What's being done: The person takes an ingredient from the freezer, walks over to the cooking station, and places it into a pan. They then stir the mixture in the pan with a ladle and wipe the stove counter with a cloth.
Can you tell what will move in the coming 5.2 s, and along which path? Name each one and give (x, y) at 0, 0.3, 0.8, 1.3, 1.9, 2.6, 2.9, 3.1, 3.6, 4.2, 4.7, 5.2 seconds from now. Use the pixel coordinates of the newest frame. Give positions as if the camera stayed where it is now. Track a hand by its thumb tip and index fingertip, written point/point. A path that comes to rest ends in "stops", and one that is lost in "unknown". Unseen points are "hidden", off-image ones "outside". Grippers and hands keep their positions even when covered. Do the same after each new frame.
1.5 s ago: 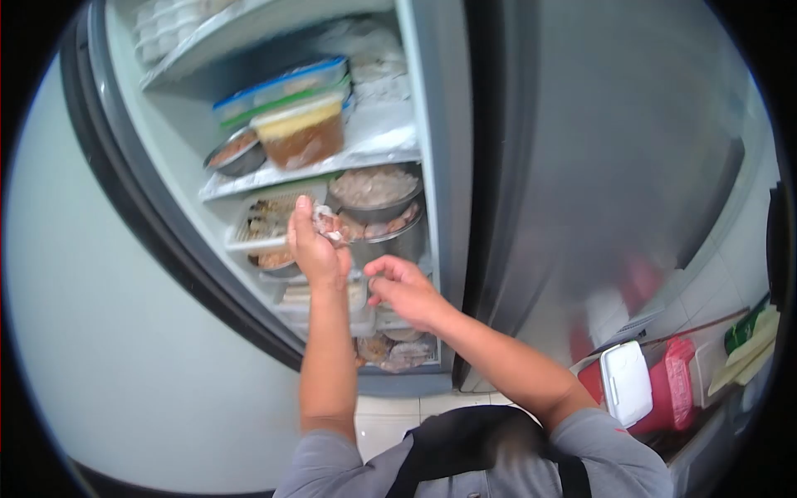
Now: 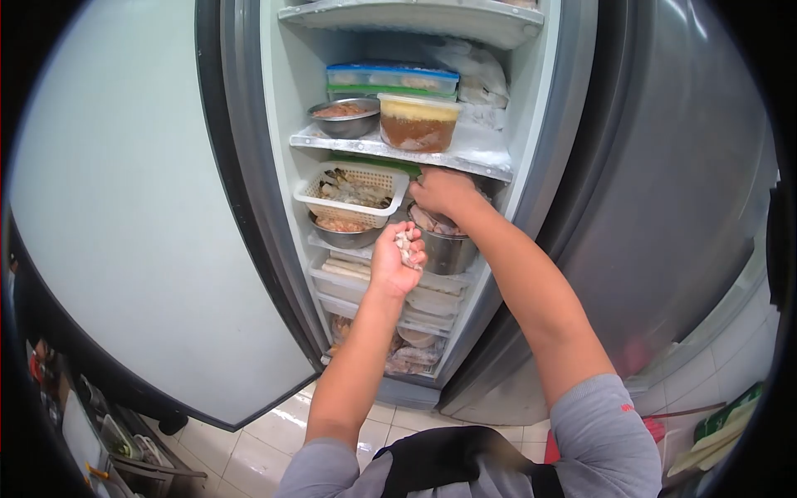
handful of pale raw meat pieces: (405, 247) (405, 251) (417, 246) (431, 236) (434, 242) outside outside outside outside (197, 482) (120, 410) (86, 346)
freezer door: (131, 212) (131, 212) (131, 212) (131, 212) (131, 212) (131, 212) (124, 217) (158, 185) (358, 251) (358, 251) (358, 251) hidden
left hand: (403, 223)/(409, 224) (403, 225)/(407, 229) (415, 222)/(418, 226) (430, 214)/(435, 217) (428, 216)/(437, 215) outside outside outside outside (185, 469)/(190, 472) (114, 399)/(117, 400) (83, 340)/(85, 340)
right hand: (416, 185)/(427, 177) (414, 185)/(427, 183) (420, 182)/(438, 194) (424, 186)/(441, 197) (427, 183)/(439, 209) (312, 456)/(318, 449) (130, 389)/(130, 379) (119, 336)/(120, 325) outside (411, 408)/(422, 397) (297, 365)/(307, 361) (165, 338)/(169, 336)

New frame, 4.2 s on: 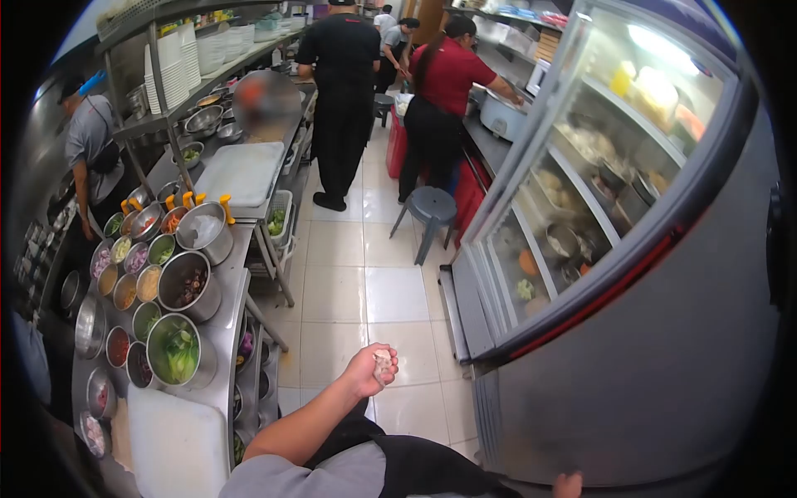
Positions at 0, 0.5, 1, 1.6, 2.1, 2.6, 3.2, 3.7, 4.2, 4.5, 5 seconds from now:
handful of pale raw meat pieces: (382, 365) (370, 231) (370, 147) (349, 91) (357, 71) (357, 60) (375, 52) stops
left hand: (386, 346)/(391, 354) (374, 217)/(377, 222) (371, 141)/(373, 143) (349, 88)/(351, 89) (358, 69)/(360, 70) (359, 59)/(359, 59) (377, 51)/(377, 51) stops
right hand: (559, 474)/(568, 474) (530, 370)/(535, 375) (426, 219)/(429, 222) (418, 182)/(422, 186) (378, 122)/(380, 126) (380, 103)/(381, 108) (387, 80)/(388, 83) (388, 58)/(389, 61) (386, 36)/(386, 35) (383, 35)/(383, 33) (392, 40)/(392, 39)

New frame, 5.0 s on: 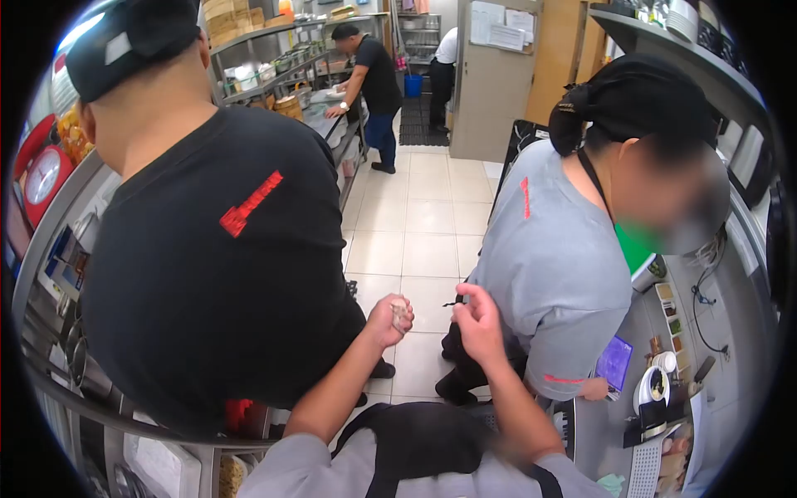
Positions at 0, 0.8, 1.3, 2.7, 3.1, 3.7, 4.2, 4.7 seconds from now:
handful of pale raw meat pieces: (398, 316) (330, 287) (321, 202) (319, 110) (313, 112) (249, 145) (201, 159) (172, 163)
left hand: (401, 296)/(404, 302) (326, 274)/(333, 277) (312, 204)/(318, 204) (315, 113)/(319, 113) (310, 115)/(313, 115) (247, 148)/(249, 147) (199, 163)/(201, 162) (172, 166)/(173, 165)
right hand: (455, 306)/(456, 291) (365, 157)/(362, 156) (395, 214)/(393, 208) (317, 107)/(317, 108) (311, 102)/(311, 102) (339, 142)/(331, 148) (250, 158)/(246, 162) (215, 169)/(216, 172)

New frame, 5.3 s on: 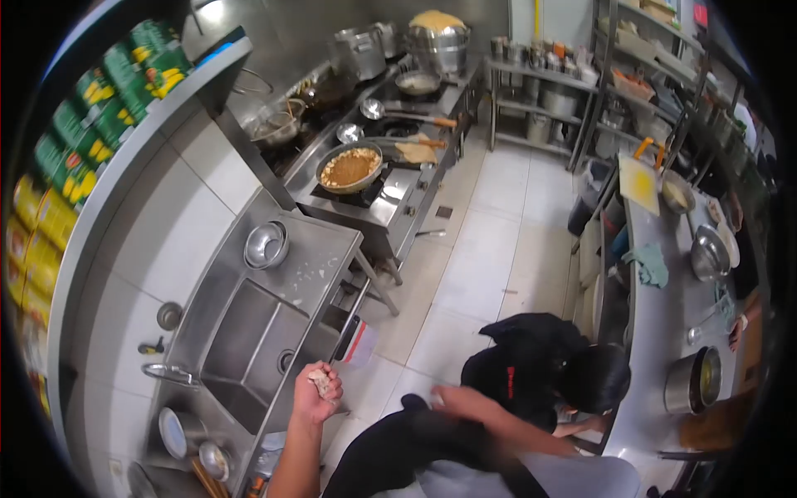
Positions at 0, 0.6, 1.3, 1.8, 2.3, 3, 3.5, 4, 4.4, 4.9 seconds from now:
handful of pale raw meat pieces: (320, 381) (332, 190) (415, 86) (420, 70) (432, 67) hidden hidden hidden hidden hidden
left hand: (320, 365)/(326, 372) (336, 184)/(339, 189) (411, 82)/(414, 83) (417, 68)/(419, 70) (414, 59)/(412, 62) (453, 127)/(452, 128) (453, 121)/(452, 124) (481, 161)/(480, 169) (484, 146)/(485, 151) (523, 141)/(525, 148)
right hand: (437, 406)/(437, 397) (430, 258)/(436, 257) (569, 205)/(567, 202) (562, 146)/(562, 149) (549, 116)/(549, 118) (519, 89)/(521, 91) (432, 91)/(428, 91) (431, 99)/(429, 99) (422, 61)/(420, 61) (432, 59)/(430, 60)

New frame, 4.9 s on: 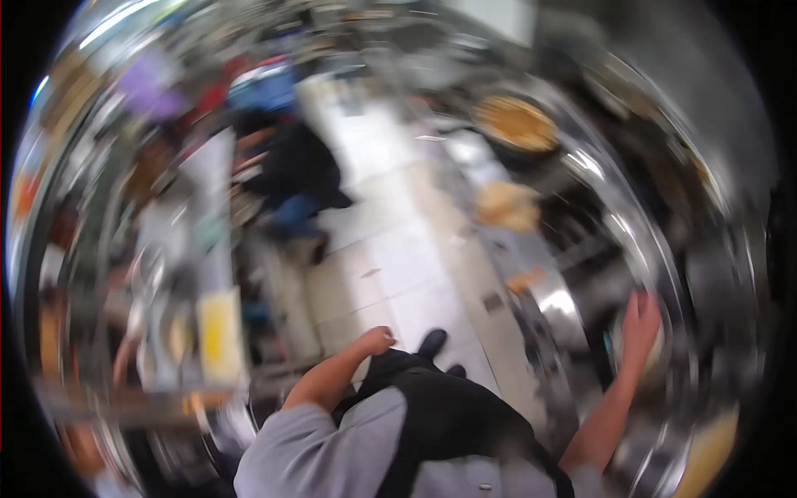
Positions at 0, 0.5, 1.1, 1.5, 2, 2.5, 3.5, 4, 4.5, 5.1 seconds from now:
green cloth: (209, 233) (209, 233) (197, 226) (185, 220) stops
left hand: (394, 342)/(390, 340) (249, 315)/(240, 306) (206, 227)/(198, 220) (98, 223)/(94, 222) (64, 250)/(62, 251) (67, 228)/(65, 228) (74, 261)/(76, 268) (72, 256)/(75, 260) stops
right hand: (628, 298)/(631, 297) (365, 330)/(370, 331) (177, 229)/(180, 227) (141, 228)/(138, 229) (150, 244)/(150, 245) (151, 245)/(150, 245) (136, 201)/(136, 203) (141, 197)/(140, 199) (131, 194)/(131, 198) (135, 198)/(134, 201)

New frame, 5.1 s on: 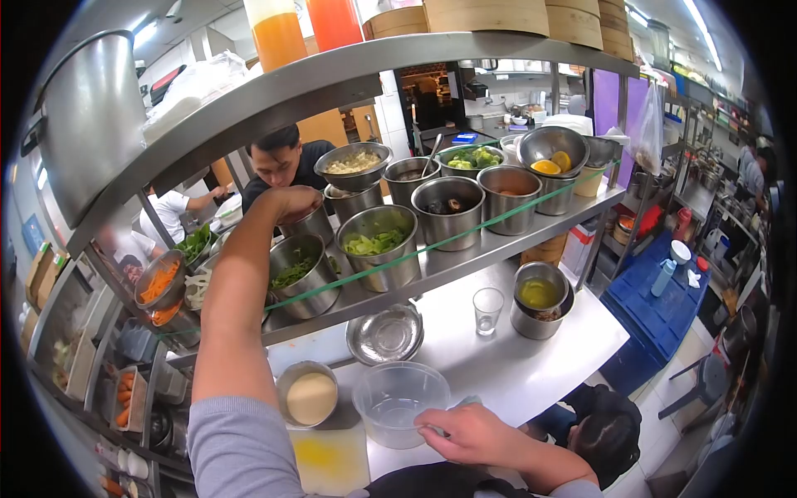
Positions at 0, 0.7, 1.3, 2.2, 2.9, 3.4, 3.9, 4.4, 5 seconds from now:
clear round plastic container: (401, 403) (391, 378) (392, 329) (368, 368) (364, 433) (325, 452) stops
handful of white food chunks: hidden hidden hidden (316, 194) (365, 439) (325, 451) stops
green cloth: (455, 431) (455, 431) (455, 431) (455, 431) (455, 431) (430, 423) (435, 421) (411, 419) (417, 418)
left hand: (318, 204)/(311, 209) (332, 198)/(317, 211) (336, 195)/(315, 210) (329, 192)/(310, 199) (327, 422)/(328, 418) (265, 448)/(263, 447) (378, 478)/(384, 468) (415, 397)/(423, 398) (429, 411)/(433, 400)
right hand: (429, 434)/(423, 426) (417, 414)/(418, 406) (434, 373)/(429, 363) (396, 399)/(399, 391) (382, 452)/(375, 448) (411, 440)/(411, 418) (435, 438)/(437, 424) (409, 422)/(409, 410) outside

